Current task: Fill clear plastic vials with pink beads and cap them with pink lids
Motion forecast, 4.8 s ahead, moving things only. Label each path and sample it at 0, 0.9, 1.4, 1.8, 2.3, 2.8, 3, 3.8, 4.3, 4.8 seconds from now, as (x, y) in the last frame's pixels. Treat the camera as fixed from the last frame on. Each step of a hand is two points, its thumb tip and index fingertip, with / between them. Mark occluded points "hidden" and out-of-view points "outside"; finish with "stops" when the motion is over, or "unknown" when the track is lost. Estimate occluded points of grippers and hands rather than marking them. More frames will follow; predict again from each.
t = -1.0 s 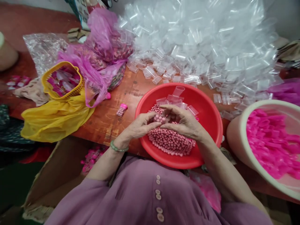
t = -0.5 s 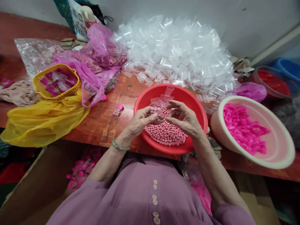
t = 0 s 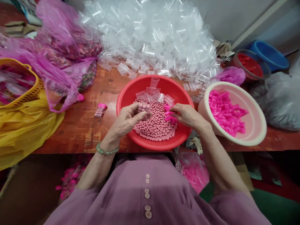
clear vial of pink beads: (144, 109) (144, 105) (138, 104) (131, 101) (134, 101) (140, 104) (140, 105) (142, 105) (138, 104) (134, 103)
pink lid: (169, 114) (163, 104) (154, 116) (152, 111) (145, 105) (148, 97) (146, 97) (151, 101) (141, 97) (137, 97)
pink lid: (172, 120) (140, 123) stops
left hand: (150, 114)/(150, 111) (150, 115)/(151, 106) (150, 107)/(146, 106) (144, 102)/(140, 102) (146, 105)/(144, 103) (150, 109)/(150, 112) (151, 109)/(150, 112) (150, 110)/(151, 108) (150, 108)/(148, 108) (147, 104)/(148, 106)
right hand: (172, 114)/(168, 113) (163, 103)/(159, 100) (149, 108)/(144, 105) (155, 114)/(152, 105) (147, 109)/(141, 101) (150, 101)/(151, 96) (148, 102)/(148, 97) (153, 103)/(152, 101) (144, 99)/(144, 95) (139, 111)/(141, 95)

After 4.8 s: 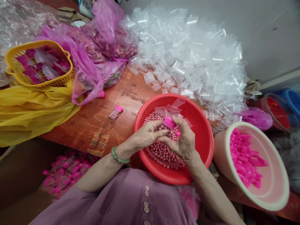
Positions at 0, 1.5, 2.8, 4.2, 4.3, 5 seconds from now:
clear vial of pink beads: (164, 129) (152, 128) (123, 122) stops
pink lid: (169, 123) (155, 118) (128, 117) stops
clear vial of pink beads: hidden hidden (168, 116) (157, 117) (155, 117) (155, 135)
right hand: (161, 133)/(170, 118) (152, 134)/(153, 113) (174, 122)/(172, 121) (155, 120)/(153, 117) (156, 119)/(153, 114) (152, 139)/(154, 141)

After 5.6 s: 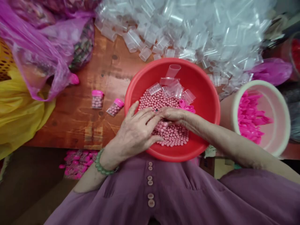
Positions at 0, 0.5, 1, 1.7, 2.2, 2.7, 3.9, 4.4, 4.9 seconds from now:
clear vial of pink beads: (158, 117) (163, 117) (161, 112) (161, 117) (158, 116) (158, 109) (158, 109) (158, 108) (162, 117)
pink lid: hidden hidden hidden hidden hidden hidden hidden (180, 109) (191, 106)
left hand: (163, 133)/(162, 116) (169, 124)/(171, 119) (169, 119)/(168, 113) (172, 125)/(173, 117) (175, 127)/(168, 117) (169, 126)/(167, 110) (172, 118)/(166, 114) (172, 113)/(170, 110) (179, 125)/(172, 120)

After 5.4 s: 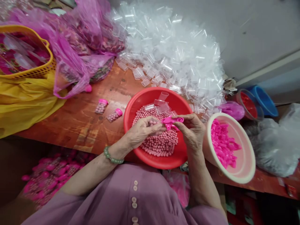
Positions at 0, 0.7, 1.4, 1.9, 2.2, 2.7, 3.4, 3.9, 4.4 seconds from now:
clear vial of pink beads: (154, 123) (153, 122) (154, 123) (154, 123) (154, 125) (153, 125) (152, 127) (151, 123) (130, 119)
pink lid: (172, 120) (165, 118) (173, 112) (159, 117) (158, 120) (157, 120) (154, 122) (151, 118) (133, 113)
left hand: (166, 125)/(160, 125) (162, 124)/(160, 122) (163, 124)/(161, 122) (160, 126)/(160, 126) (160, 127)/(160, 128) (163, 124)/(163, 126) (165, 129)/(159, 128) (158, 116)/(161, 123) (135, 114)/(137, 115)
right hand: (173, 122)/(178, 119) (163, 121)/(163, 117) (170, 114)/(170, 106) (159, 120)/(157, 112) (153, 130)/(154, 113) (148, 135)/(154, 109) (150, 131)/(151, 114) (147, 130)/(150, 109) (148, 127)/(146, 110)

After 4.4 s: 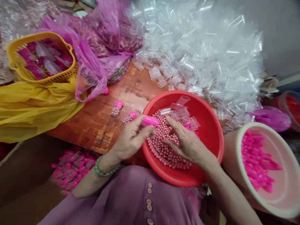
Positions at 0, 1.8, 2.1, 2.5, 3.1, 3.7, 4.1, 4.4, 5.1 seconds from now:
clear vial of pink beads: (147, 128) (120, 113) stops
pink lid: (150, 121) (122, 118) stops
clear vial of pink beads: (165, 111) hidden (172, 146) (174, 134) (175, 130) (177, 130) (175, 129) (178, 132) (174, 134)
pink lid: hidden hidden hidden hidden (190, 122) (188, 129) (186, 139) (191, 143) (181, 142)
left hand: (154, 126)/(155, 126) (160, 146)/(162, 141) (167, 145)/(173, 138) (176, 141)/(177, 139) (181, 139)/(179, 137) (186, 139)/(182, 131) (188, 137)/(176, 132) (190, 142)/(179, 133) (174, 137)/(177, 138)

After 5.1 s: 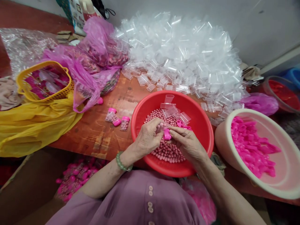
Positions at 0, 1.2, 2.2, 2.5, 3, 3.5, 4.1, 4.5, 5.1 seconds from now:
pink lid: (167, 134) (172, 121) (171, 122) (165, 122) (170, 120) (166, 123) (166, 127) (176, 116) (163, 120)
left hand: (161, 130)/(164, 131) (170, 130)/(170, 130) (164, 132)/(169, 131) (165, 132)/(168, 135) (166, 130)/(168, 133) stops
right hand: (168, 133)/(165, 126) (174, 125)/(172, 118) (174, 125)/(170, 120) (169, 126)/(165, 121) (172, 123)/(169, 117) (168, 125)/(165, 120) (167, 128)/(164, 129) (177, 120)/(175, 114) (165, 121)/(165, 116)

